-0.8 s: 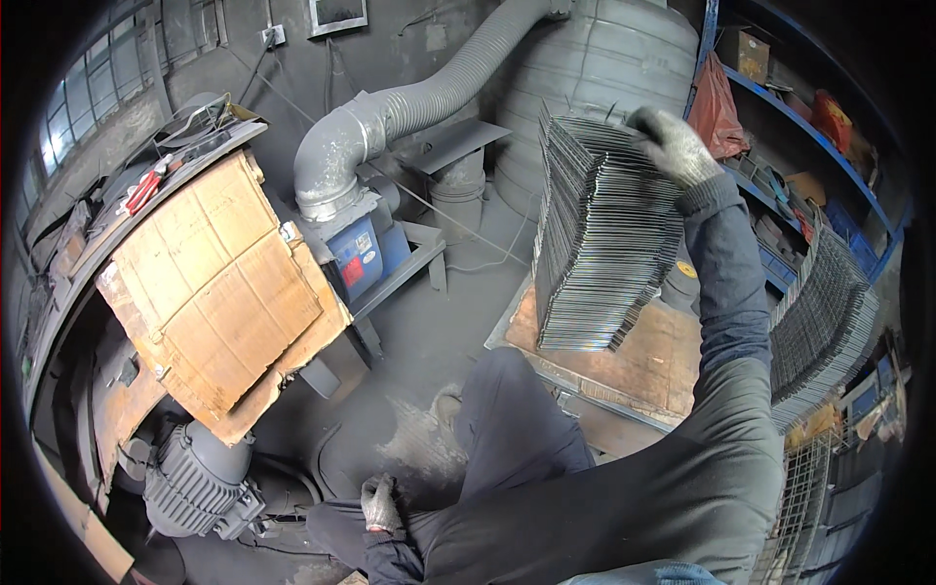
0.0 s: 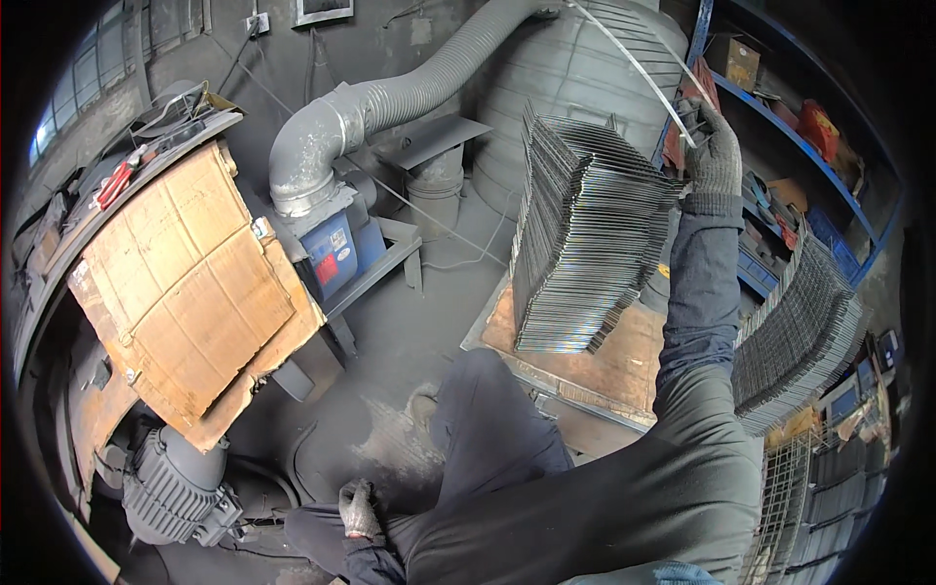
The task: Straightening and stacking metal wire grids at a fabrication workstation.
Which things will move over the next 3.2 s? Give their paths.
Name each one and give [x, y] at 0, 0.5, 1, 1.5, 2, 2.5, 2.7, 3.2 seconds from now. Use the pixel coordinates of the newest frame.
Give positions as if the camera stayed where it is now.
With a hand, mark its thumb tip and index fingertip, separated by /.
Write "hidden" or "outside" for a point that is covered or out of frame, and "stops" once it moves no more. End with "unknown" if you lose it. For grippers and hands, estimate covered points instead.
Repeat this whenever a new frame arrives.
metal wire grid: [646, 61] [585, 130] [582, 134] [589, 132] stops
left hand: [365, 483]/[362, 488] [367, 483]/[364, 489] [316, 545]/[305, 539] outside [329, 457]/[344, 453] [334, 445]/[355, 454] [343, 445]/[360, 457] [359, 441]/[370, 460]
right hand: [703, 106]/[695, 97] [638, 152]/[620, 137] [615, 171]/[617, 150] [624, 176]/[641, 158] [351, 487]/[341, 480] [426, 505]/[417, 498] [520, 452]/[517, 438] [542, 488]/[531, 475]

